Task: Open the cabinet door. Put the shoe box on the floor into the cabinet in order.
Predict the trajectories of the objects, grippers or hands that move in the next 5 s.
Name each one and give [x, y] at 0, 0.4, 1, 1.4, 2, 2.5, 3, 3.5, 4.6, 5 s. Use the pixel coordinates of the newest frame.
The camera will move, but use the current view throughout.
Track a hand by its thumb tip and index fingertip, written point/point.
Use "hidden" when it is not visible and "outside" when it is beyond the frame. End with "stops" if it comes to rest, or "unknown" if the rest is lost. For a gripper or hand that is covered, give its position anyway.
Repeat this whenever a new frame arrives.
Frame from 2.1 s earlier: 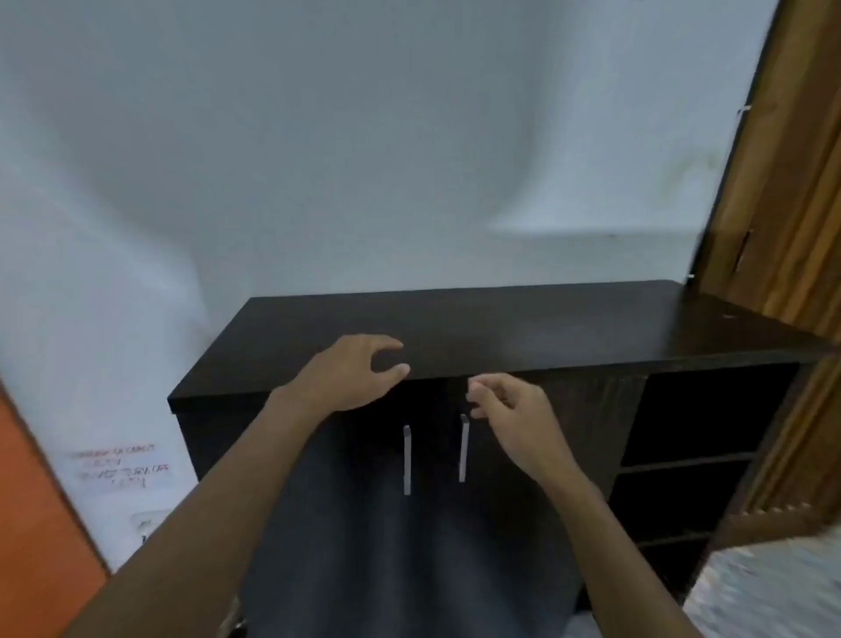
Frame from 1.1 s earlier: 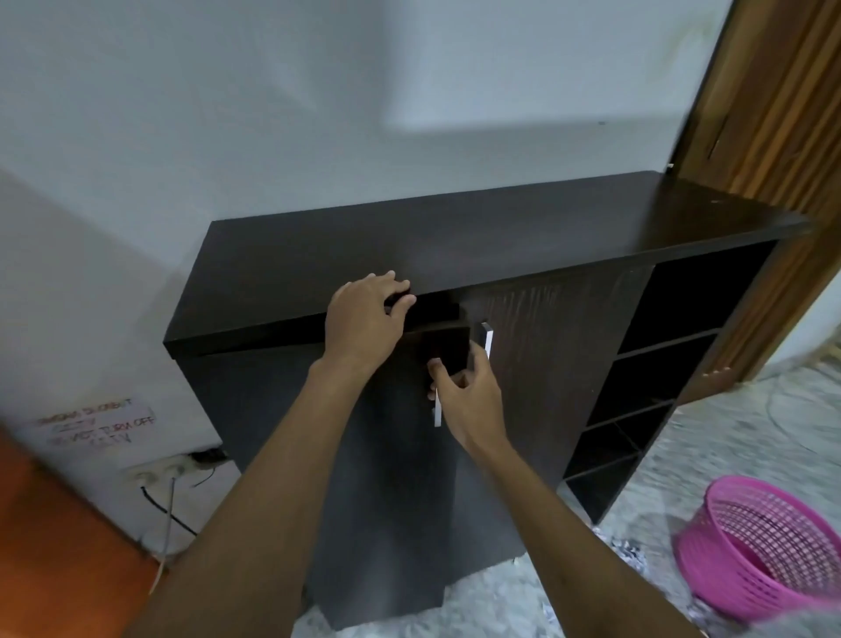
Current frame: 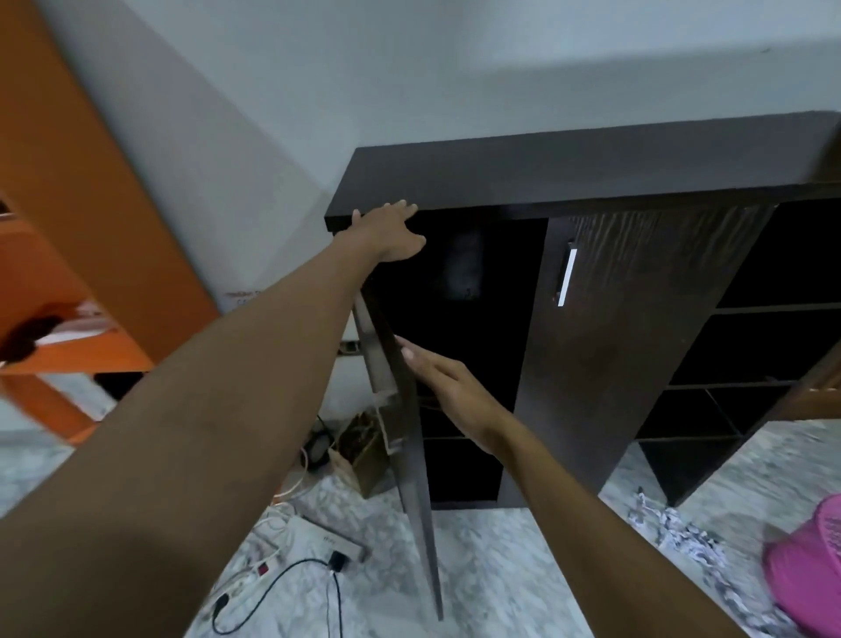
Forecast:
dark cabinet door, left-hinged: [401, 434] [346, 477] [305, 330] stops
dark cabinet door, right-hinged: [611, 349] [611, 349] [611, 349] [610, 351] [615, 381] [735, 426] [736, 418] [592, 512] stops
left hand: [421, 238]/[412, 204] [408, 243]/[411, 206] [502, 211]/[494, 193] [534, 205]/[523, 190] [581, 209]/[573, 191] [730, 233]/[705, 195] [744, 241]/[723, 190] [840, 359]/outside outside outside
right hand: [404, 360]/[391, 342] [294, 386]/[309, 345] [559, 270]/[590, 255] [568, 244]/[569, 253] [622, 295]/[626, 311] outside outside outside outside outside

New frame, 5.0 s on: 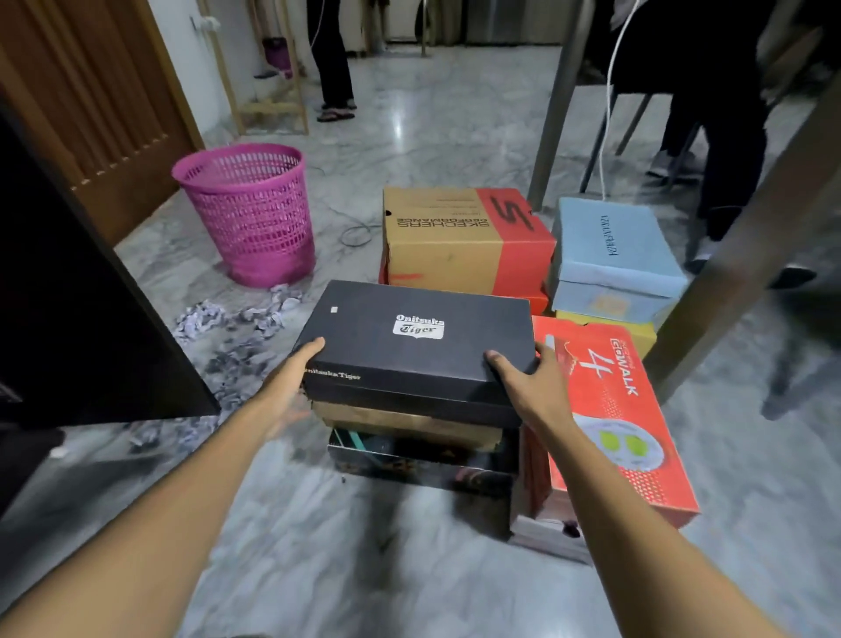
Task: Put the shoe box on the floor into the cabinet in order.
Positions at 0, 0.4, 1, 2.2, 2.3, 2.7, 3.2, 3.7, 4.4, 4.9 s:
black Onitsuka Tiger shoe box: [418, 345] [257, 382] outside outside outside outside outside outside hidden hidden
left hand: [327, 338]/[328, 357] [170, 402]/[166, 407] outside outside outside outside outside outside outside [291, 384]/[285, 374]
right hand: [489, 352]/[515, 341] [392, 352]/[412, 333] outside outside outside outside outside outside outside [345, 371]/[344, 370]

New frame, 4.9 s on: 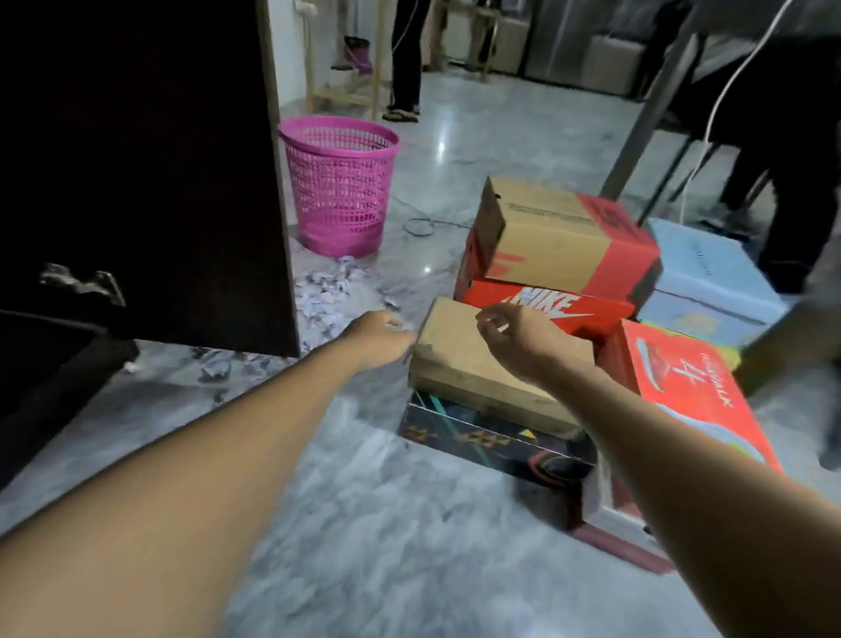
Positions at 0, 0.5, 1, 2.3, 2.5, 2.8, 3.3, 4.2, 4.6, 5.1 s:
tan shoe box with diamond logo: [486, 366] [516, 360] [500, 369] outside outside outside outside outside outside outside
left hand: [418, 329]/[402, 323] [441, 347]/[427, 356] [425, 362]/[408, 356] outside outside outside unknown
right hand: [484, 322]/[475, 324] [539, 367]/[568, 367] [559, 388]/[581, 385] [32, 228]/[100, 221] outside outside outside outside outside outside

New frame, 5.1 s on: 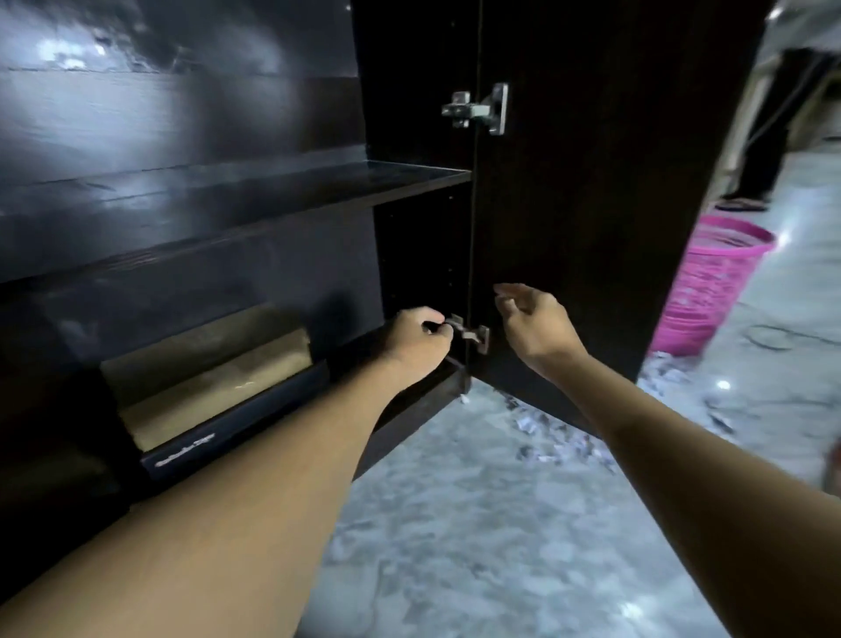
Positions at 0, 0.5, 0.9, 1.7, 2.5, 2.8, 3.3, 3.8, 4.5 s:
black patterned Foamies shoe box: hidden outside outside outside [812, 614] [649, 503] [416, 359] [280, 346] [220, 321]
left hand: [448, 325]/[446, 322] outside outside [800, 596]/[738, 573] [653, 543]/[622, 544] [518, 441]/[491, 448] [336, 352]/[302, 361] [186, 359]/[153, 375] [170, 354]/[117, 330]
right hand: [500, 298]/[493, 290] outside outside outside outside [730, 506]/[754, 501] [522, 312]/[548, 316] [374, 302]/[400, 300] [299, 319]/[334, 295]

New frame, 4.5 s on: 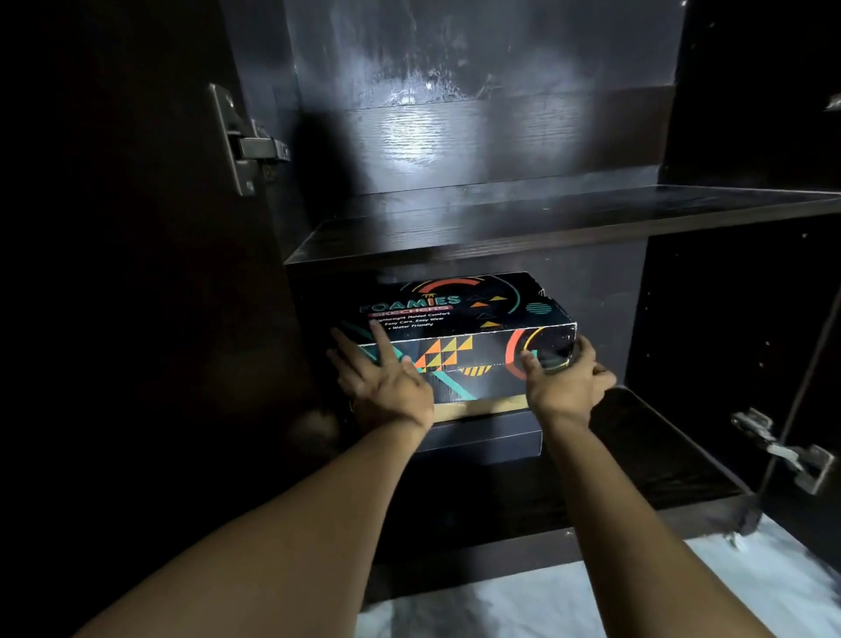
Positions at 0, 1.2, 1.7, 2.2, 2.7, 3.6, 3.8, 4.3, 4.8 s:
left hand: [402, 354]/[371, 320] [552, 354]/[566, 351] outside unknown
right hand: [528, 354]/[575, 336] [625, 353]/[617, 341] outside unknown

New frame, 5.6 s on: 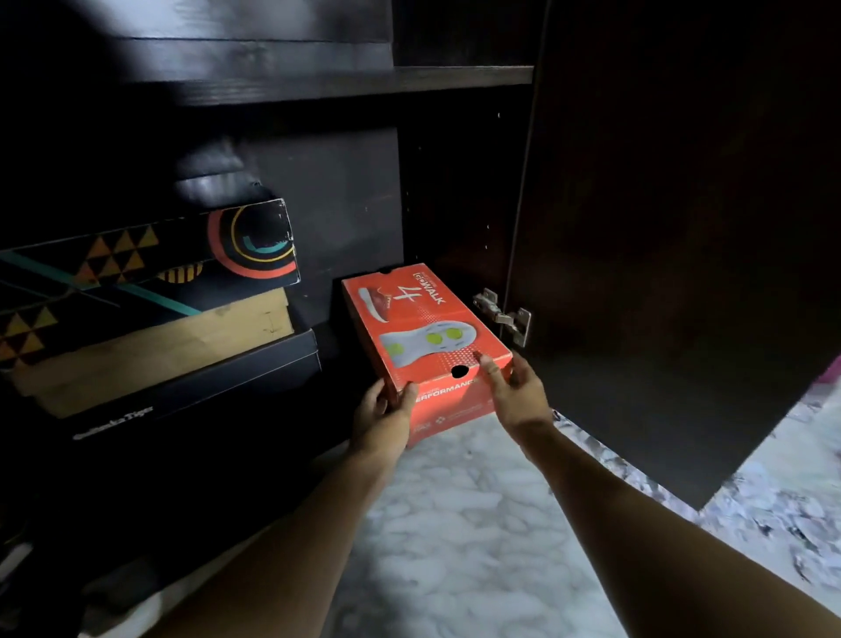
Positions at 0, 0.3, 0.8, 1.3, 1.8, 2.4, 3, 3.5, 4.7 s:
red GoWalk 4 shoe box: [423, 345] [420, 324] [411, 316] [393, 321] stops
white and red Skechers shoe box: hidden hidden hidden hidden hidden hidden hidden outside [554, 377]
left hand: [419, 384]/[394, 376] [421, 358]/[403, 359] [424, 340]/[429, 350] [521, 351]/[528, 354] outside unknown
right hand: [481, 355]/[488, 353] [454, 352]/[476, 348] [460, 342]/[459, 332] [606, 368]/[591, 339] unknown

